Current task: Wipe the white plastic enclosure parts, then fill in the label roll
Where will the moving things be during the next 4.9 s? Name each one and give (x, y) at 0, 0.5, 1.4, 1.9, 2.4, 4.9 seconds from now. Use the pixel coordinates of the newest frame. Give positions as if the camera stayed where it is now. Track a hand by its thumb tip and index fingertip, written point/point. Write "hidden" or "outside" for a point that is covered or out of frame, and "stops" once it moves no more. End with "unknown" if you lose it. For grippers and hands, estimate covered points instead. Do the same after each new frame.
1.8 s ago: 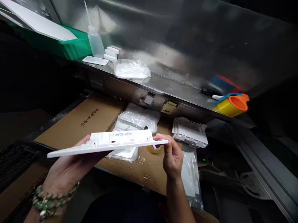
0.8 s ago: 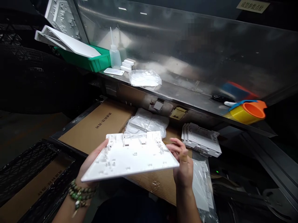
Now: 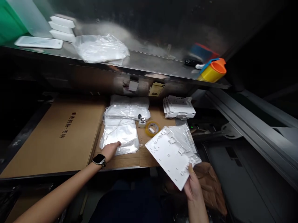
white plastic enclosure panel: (172, 156) (166, 161) (165, 161) (150, 160) (168, 163) hidden
left hand: (122, 147)/(121, 145) (121, 136)/(120, 136) (139, 146)/(142, 135) (139, 138)/(139, 128) (153, 142)/(163, 136) unknown
right hand: (190, 162)/(184, 158) (186, 167)/(175, 161) (174, 182)/(178, 172) (162, 183)/(167, 170) (180, 190)/(178, 176) unknown

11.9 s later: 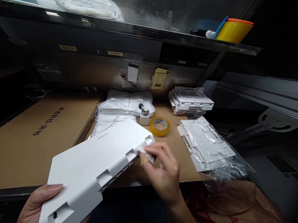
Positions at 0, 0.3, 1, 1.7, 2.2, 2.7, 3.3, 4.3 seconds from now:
small white wipe: (146, 153) (138, 160) (140, 155) (108, 175) (139, 157) (82, 197) (165, 141) (177, 146)
right hand: (145, 155)/(142, 152) (137, 161)/(134, 158) (138, 156)/(135, 154) (113, 173)/(107, 173) (139, 161)/(137, 160) (92, 196)/(80, 198) (168, 136)/(163, 136) (178, 147)/(177, 143)

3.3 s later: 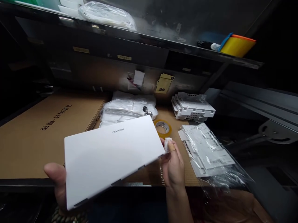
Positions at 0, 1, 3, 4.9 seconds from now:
white plastic enclosure panel: (112, 158) hidden hidden (121, 169)
small white wipe: (168, 144) (179, 150) (98, 191) (169, 134)
right hand: (171, 140)/(165, 139) (180, 151)/(179, 147) (110, 190)/(101, 188) (170, 135)/(168, 132)

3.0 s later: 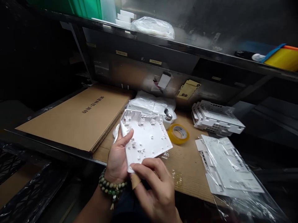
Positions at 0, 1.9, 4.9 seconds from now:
small white wipe: (132, 168) (192, 139) hidden
right hand: (140, 171)/(135, 167) (193, 140)/(191, 136) unknown

